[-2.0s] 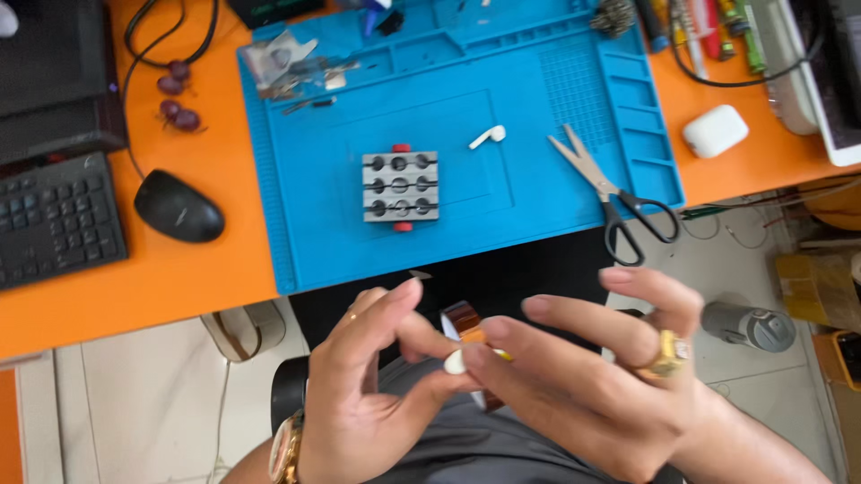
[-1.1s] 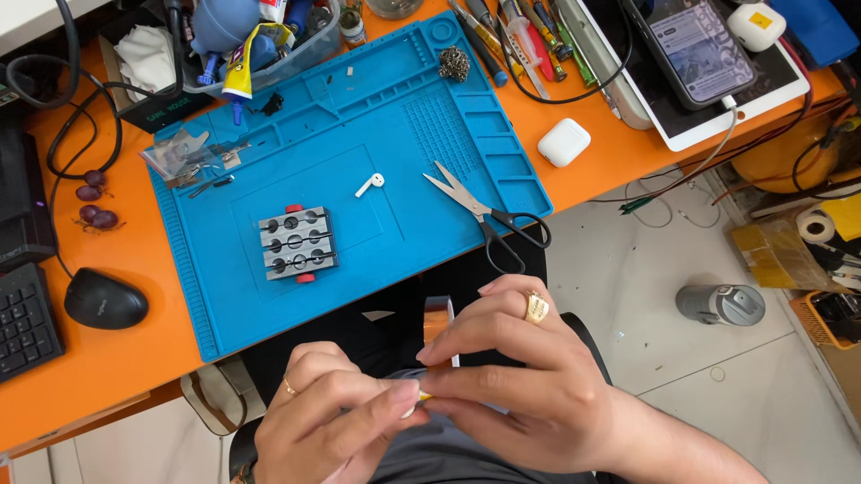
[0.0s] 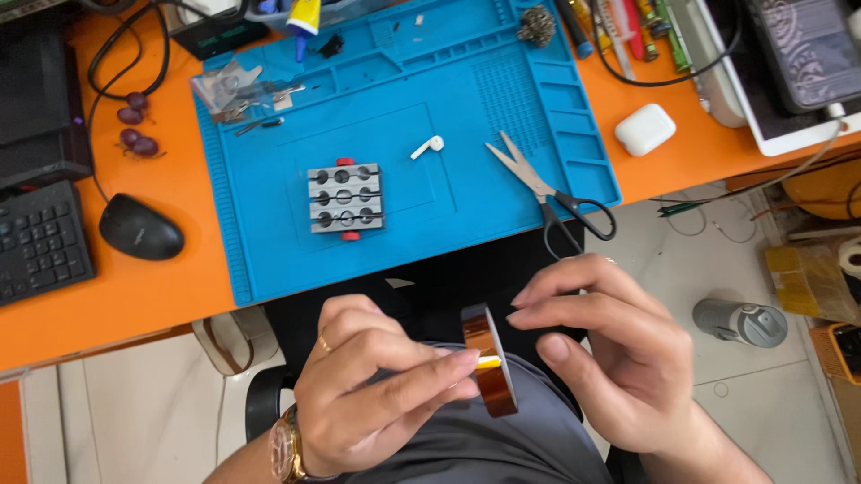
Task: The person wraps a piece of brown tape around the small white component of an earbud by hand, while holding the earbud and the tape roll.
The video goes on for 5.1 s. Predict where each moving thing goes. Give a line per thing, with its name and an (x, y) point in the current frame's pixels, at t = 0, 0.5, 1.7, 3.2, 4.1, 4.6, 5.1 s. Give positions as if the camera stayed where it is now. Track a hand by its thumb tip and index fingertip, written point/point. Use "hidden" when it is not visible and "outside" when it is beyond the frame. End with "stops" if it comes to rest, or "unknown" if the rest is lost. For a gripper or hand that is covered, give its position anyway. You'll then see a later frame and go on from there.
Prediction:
white earbud with tape-wrapped stem: (479, 362) (487, 343) (482, 341) (461, 328) (478, 339) (481, 335) (464, 334)
roll of brown tape: (490, 360) (478, 316) (464, 296) (470, 325) (478, 344) stops
left hand: (475, 380)/(468, 350) (482, 360)/(473, 341) (482, 362)/(461, 323) (441, 356)/(436, 321) (440, 336)/(444, 339) (440, 332)/(437, 337) (421, 305)/(438, 358)
right hand: (551, 335)/(517, 319) (485, 365)/(505, 321) (478, 345)/(492, 325) (469, 330)/(476, 325) (483, 350)/(484, 337) (478, 345)/(482, 325) (475, 340)/(481, 325)

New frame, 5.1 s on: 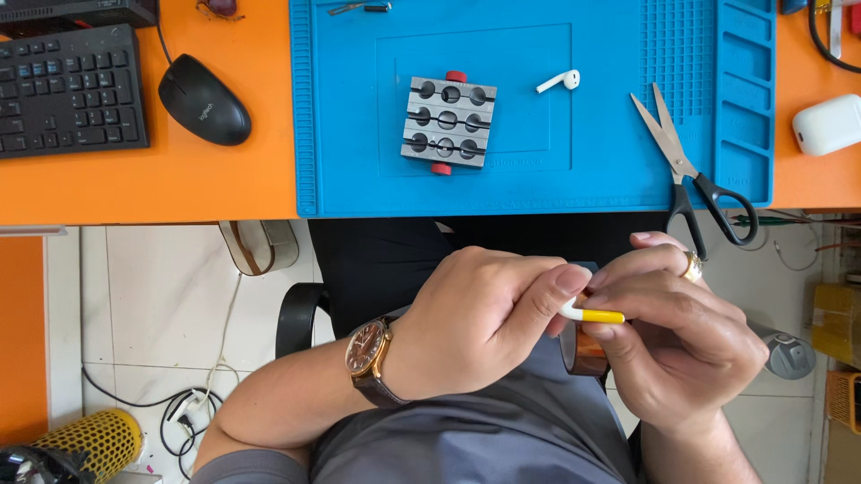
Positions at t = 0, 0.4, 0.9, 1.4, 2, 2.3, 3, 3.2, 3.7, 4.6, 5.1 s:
white earbud with tape-wrapped stem: (589, 315) (583, 314) (602, 304) (609, 322) (611, 339) (610, 324) (619, 415) (628, 417) (632, 426) (651, 454) (648, 467)
roll of brown tape: (585, 329) (594, 330) (599, 332) (594, 315) (602, 333) (612, 334) (596, 341) (617, 327) (630, 341) (655, 356) (651, 359)
left hand: (573, 276)/(550, 333) (572, 263)/(539, 344) (594, 319)/(563, 280) (610, 364)/(559, 327) (608, 360)/(597, 305) (592, 342)/(602, 309) (576, 427)/(596, 425) (604, 408)/(631, 363) (610, 438)/(609, 396) (631, 443)/(640, 442) (611, 447)/(625, 441)
right hand: (592, 322)/(595, 306) (590, 323)/(588, 308) (605, 310)/(600, 295) (612, 331)/(611, 309) (633, 341)/(618, 324) (636, 324)/(624, 296) (624, 415)/(612, 390) (638, 415)/(655, 415) (644, 413)/(653, 400) (708, 462)/(668, 439) (686, 482)/(665, 442)

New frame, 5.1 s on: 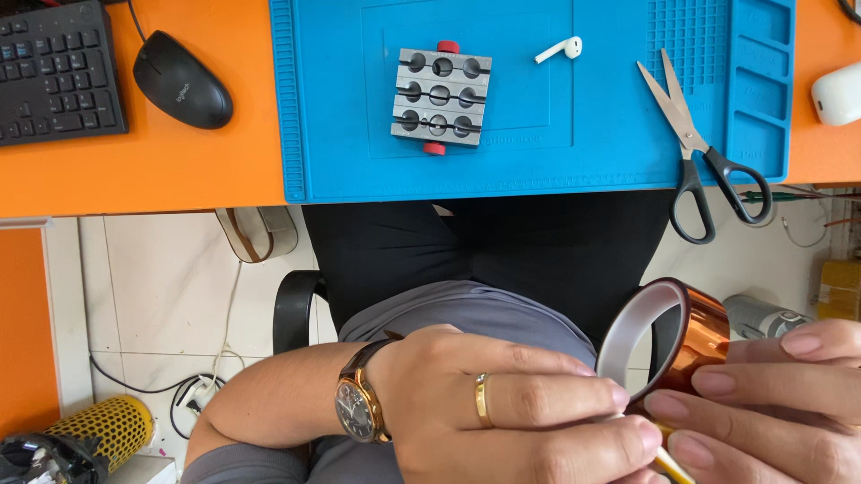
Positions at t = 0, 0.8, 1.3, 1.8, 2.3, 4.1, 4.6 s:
white earbud with tape-wrapped stem: (665, 460) (655, 449) (646, 436) (652, 445) (611, 348) (678, 392) (667, 384)
roll of brown tape: (665, 344) (652, 342) (651, 330) (634, 332) (597, 305) (640, 301) (637, 311)
left hand: (630, 447)/(644, 438) (643, 462)/(640, 448) (680, 463)/(660, 420) (634, 466)/(642, 401) (621, 405)/(587, 329) (647, 365)/(681, 334) outside/(648, 477)
right hand: (701, 471)/(680, 431) (694, 457)/(661, 424) (721, 452)/(673, 406) (690, 469)/(660, 419) (609, 358)/(622, 317) (674, 372)/(675, 366) unknown

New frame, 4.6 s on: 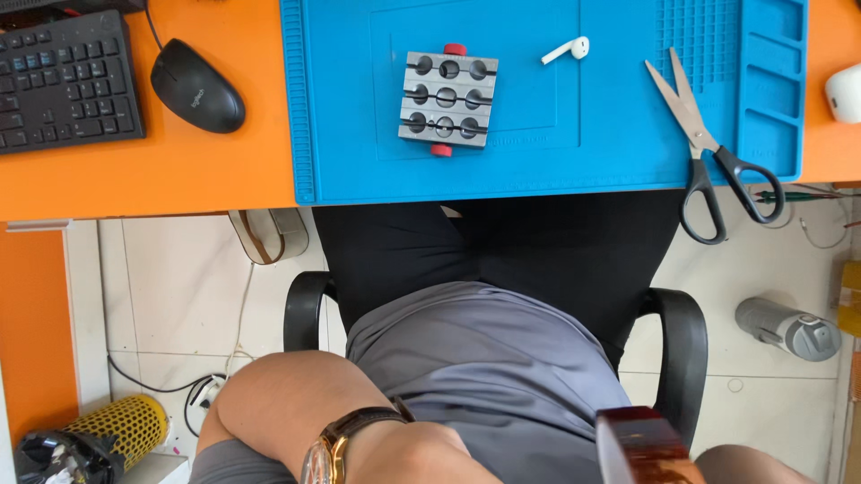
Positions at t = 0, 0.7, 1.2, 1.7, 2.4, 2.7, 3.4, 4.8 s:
white earbud with tape-wrapped stem: (663, 393) (647, 382) (626, 333) (641, 332) (632, 297) (648, 292) (647, 304) (645, 318)
roll of brown tape: (636, 319) (631, 334) (621, 349) (622, 316) (591, 276) (617, 289) (626, 270) (612, 270)
left hand: outside (634, 416)/(632, 363) (622, 362)/(587, 292) (632, 372)/(586, 325) (603, 288)/(588, 372) (614, 288)/(615, 368) (629, 361)/(570, 347) (612, 322)/(589, 330)

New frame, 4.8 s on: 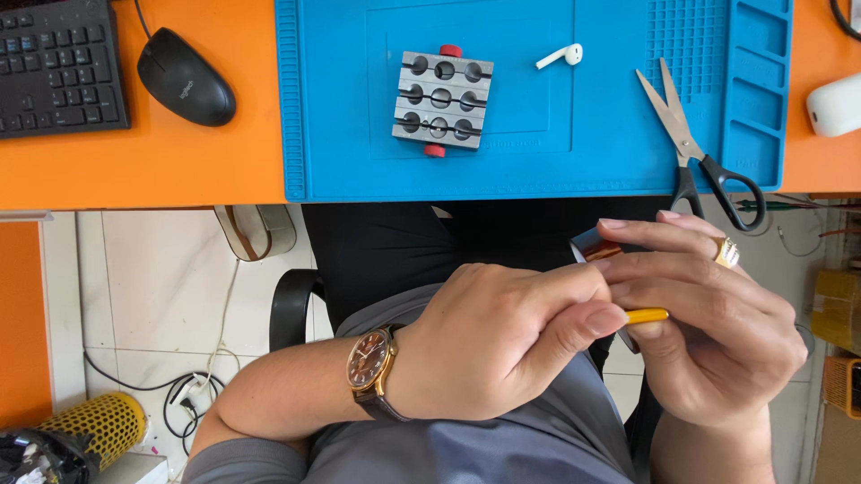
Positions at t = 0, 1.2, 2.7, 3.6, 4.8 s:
white earbud with tape-wrapped stem: (638, 316) (536, 297) (567, 299) (591, 307) (541, 344)
roll of brown tape: (605, 269) (572, 307) (588, 273) (609, 289) (542, 376)
left hand: (607, 318)/(582, 327) (531, 279)/(507, 324) (566, 292)/(534, 322) (588, 303)/(542, 325) unknown
right hand: (644, 319)/(610, 296) outside outside outside (543, 351)/(539, 341)

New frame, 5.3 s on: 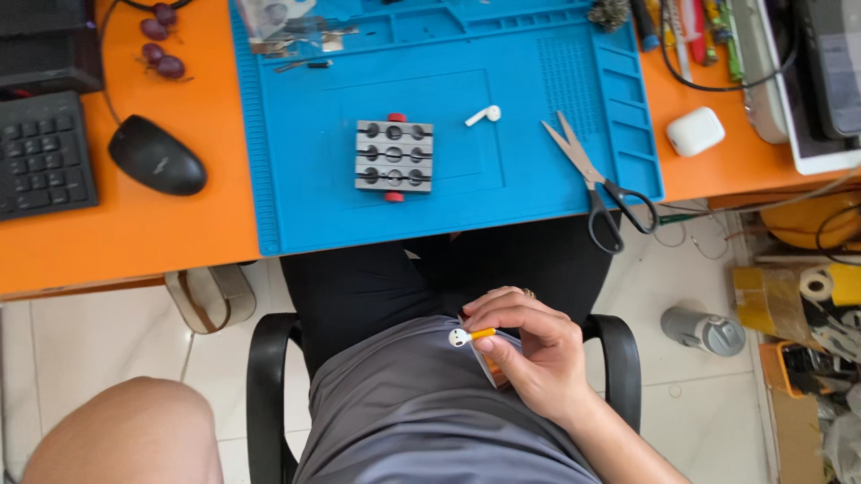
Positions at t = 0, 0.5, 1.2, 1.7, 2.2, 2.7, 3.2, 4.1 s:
white earbud with tape-wrapped stem: (472, 335) (490, 308) (499, 328) (492, 314) (494, 310) (481, 318) (474, 311) (478, 297)
roll of brown tape: (487, 358) (489, 326) (499, 342) (502, 330) (504, 316) (493, 309) (496, 343) (460, 280)
right hand: (477, 338)/(472, 332) (496, 313)/(488, 302) (508, 337)/(499, 304) (831, 81)/outside (849, 86)/outside (677, 280)/(697, 199) (500, 327)/(481, 295) (479, 297)/(479, 291)

